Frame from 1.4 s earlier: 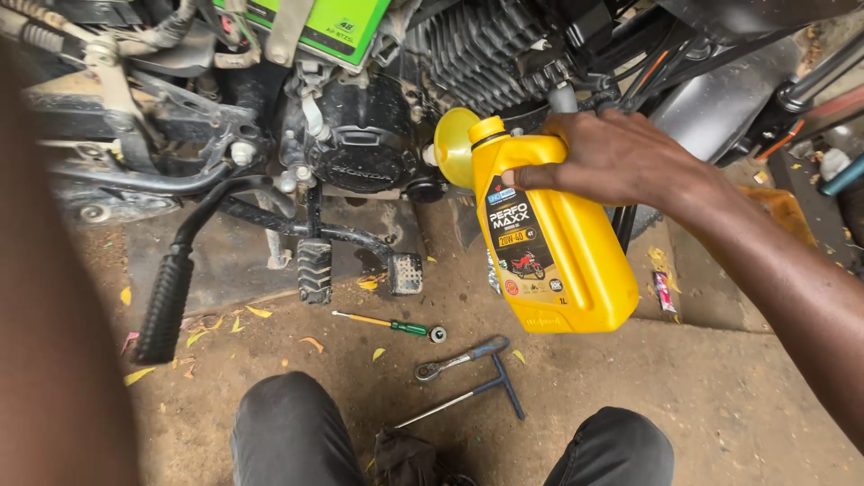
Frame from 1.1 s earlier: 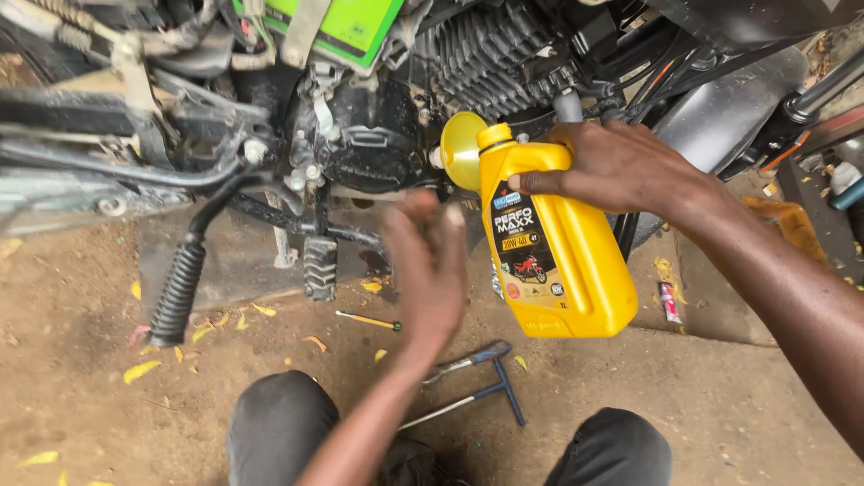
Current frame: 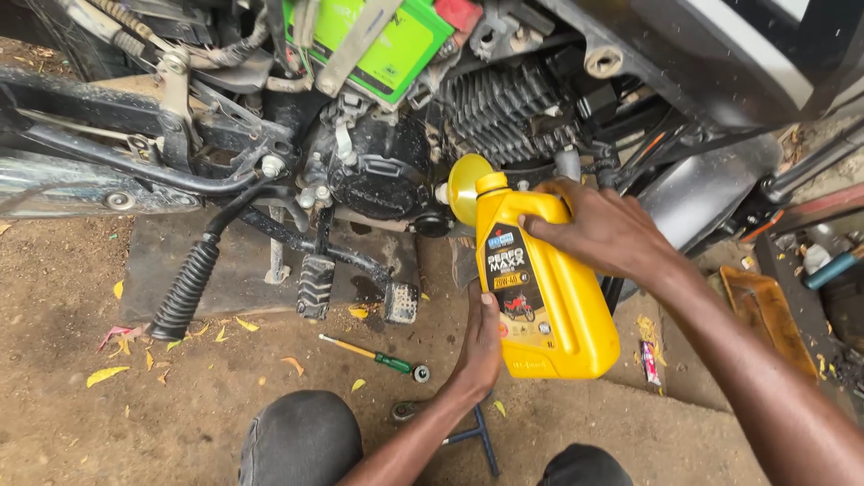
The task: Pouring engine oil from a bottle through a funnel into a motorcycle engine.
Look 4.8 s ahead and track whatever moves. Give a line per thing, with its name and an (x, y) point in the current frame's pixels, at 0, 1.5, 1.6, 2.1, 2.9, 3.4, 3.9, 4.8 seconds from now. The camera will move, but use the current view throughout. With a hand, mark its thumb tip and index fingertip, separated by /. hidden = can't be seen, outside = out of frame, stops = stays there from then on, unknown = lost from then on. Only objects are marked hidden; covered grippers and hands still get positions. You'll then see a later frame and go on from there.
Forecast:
yellow engine oil bottle: (543, 281) (550, 281) (552, 281) (551, 280) (554, 280) stops
left hand: (485, 294)/(503, 278) (497, 292)/(499, 269) (497, 292)/(498, 267) (498, 291)/(497, 269) (501, 292)/(502, 271) (508, 292)/(510, 273) stops
right hand: (524, 226)/(548, 195) (529, 221)/(551, 190) (530, 221)/(552, 190) (531, 219)/(552, 189) (532, 219)/(554, 189) (530, 217)/(557, 183) stops

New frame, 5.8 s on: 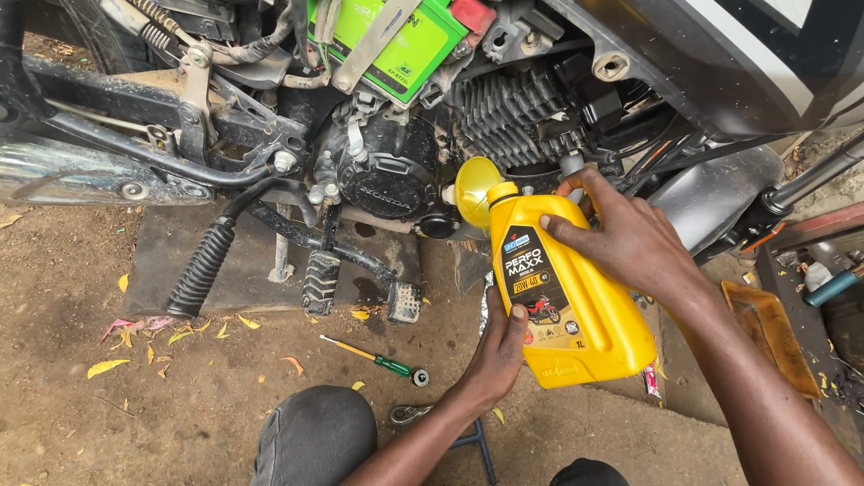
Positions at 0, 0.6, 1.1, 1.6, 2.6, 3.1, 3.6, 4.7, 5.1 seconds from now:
right hand: (545, 226)/(567, 196) (544, 223)/(567, 192) (541, 220)/(564, 191) (537, 219)/(560, 190) (539, 218)/(562, 188) (539, 219)/(564, 189) (539, 217)/(563, 188) (550, 207)/(570, 187) (545, 212)/(565, 189)

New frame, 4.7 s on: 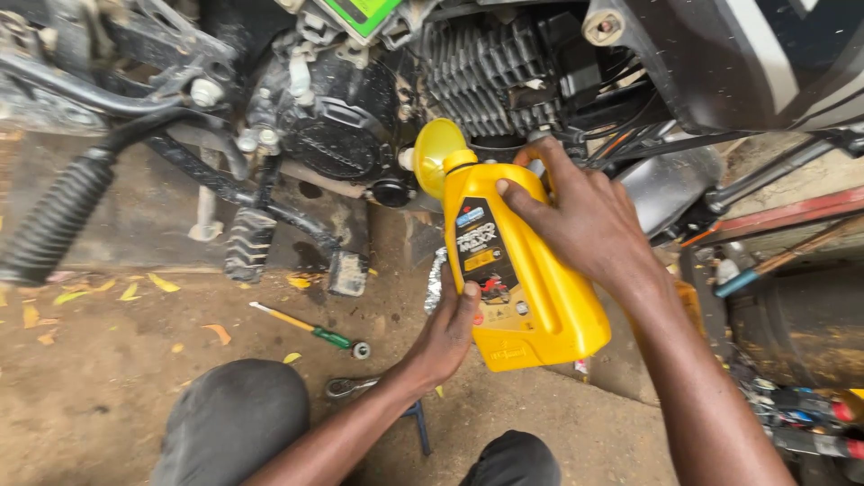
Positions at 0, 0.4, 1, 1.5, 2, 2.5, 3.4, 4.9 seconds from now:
yellow engine oil bottle: (521, 266) (521, 264) (524, 267) (528, 263) (549, 257) (575, 255) (559, 247) (555, 242)
left hand: (473, 285)/(466, 256) (472, 284)/(468, 254) (474, 283)/(474, 260) (472, 278)/(444, 261) (496, 275)/(460, 257) (528, 280)/(521, 259) (518, 272)/(507, 257) (509, 262)/(503, 250)
right hand: (503, 185)/(525, 166) (498, 191)/(520, 167) (502, 192)/(525, 166) (519, 186)/(534, 165) (535, 182)/(544, 154) (549, 187)/(559, 147) (533, 168)/(547, 135) (521, 162)/(536, 136)

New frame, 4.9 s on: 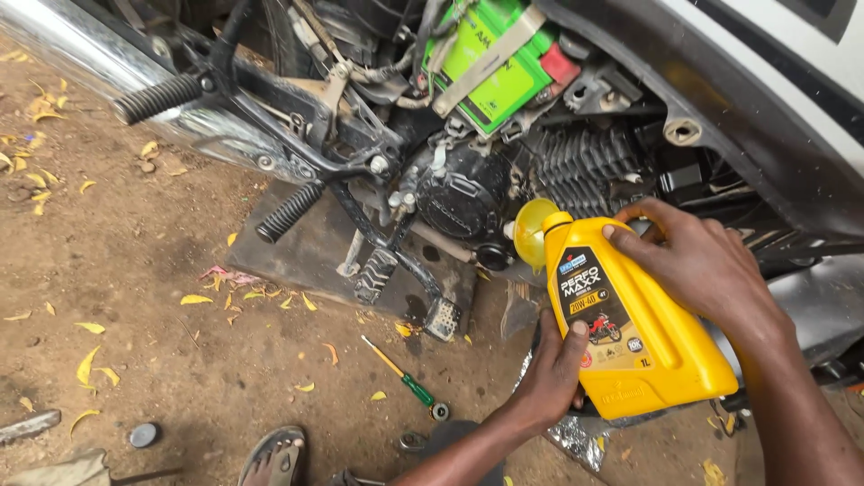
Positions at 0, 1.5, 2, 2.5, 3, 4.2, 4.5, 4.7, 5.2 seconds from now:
yellow engine oil bottle: (630, 317) (622, 309) (628, 308) (632, 308) (636, 307) (632, 305) (628, 302) (626, 305) (616, 303)
left hand: (579, 320)/(579, 316) (576, 314)/(571, 307) (579, 315)/(576, 311) (582, 315)/(579, 311) (584, 315)/(583, 309) (584, 313)/(573, 296) (579, 310)/(568, 291) (575, 310)/(578, 297) (569, 307)/(591, 306)
right hand: (610, 234)/(631, 220) (607, 226)/(626, 211) (607, 226)/(629, 208) (606, 226)/(628, 212) (609, 225)/(628, 212) (602, 222)/(618, 216) (595, 224)/(609, 218) (588, 227)/(608, 219) (649, 215)/(661, 205)

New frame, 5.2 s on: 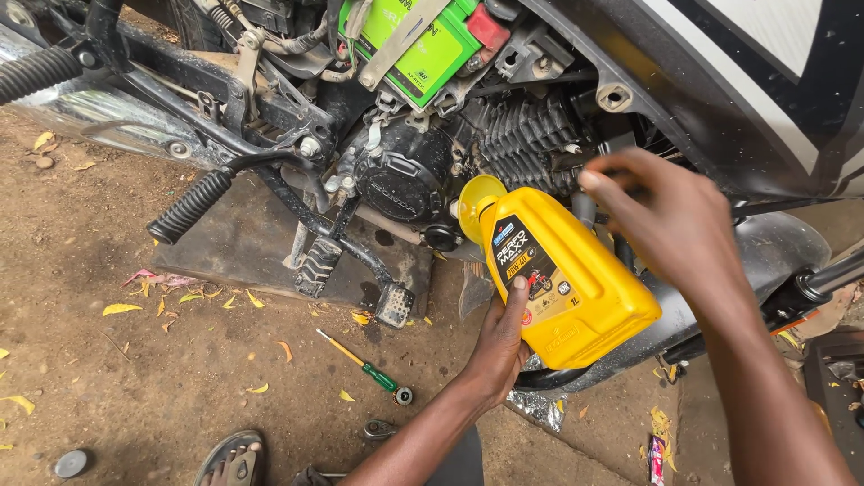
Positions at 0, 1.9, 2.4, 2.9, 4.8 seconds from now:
yellow engine oil bottle: (563, 275) (575, 285) (567, 284) (577, 288) (527, 257)

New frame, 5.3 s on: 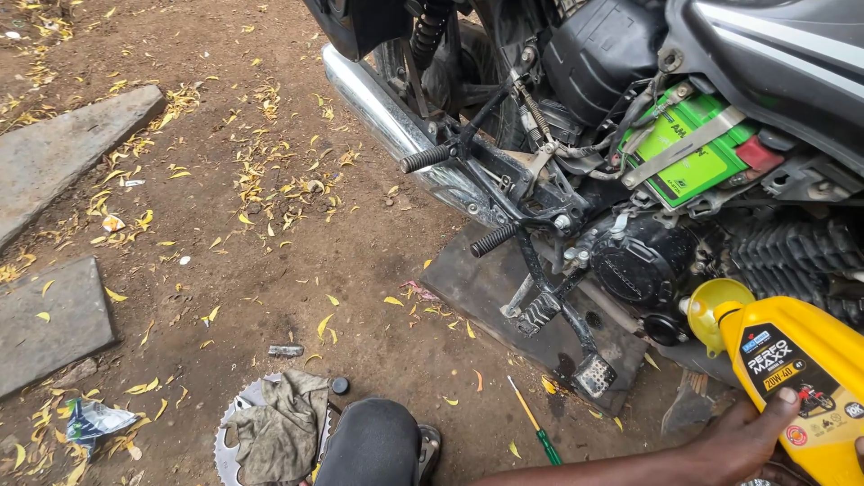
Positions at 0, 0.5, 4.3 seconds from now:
yellow engine oil bottle: (803, 378) (830, 396) (827, 340)
left hand: (776, 401)/(803, 417) (780, 389)/(811, 424) (814, 395)/(798, 396)

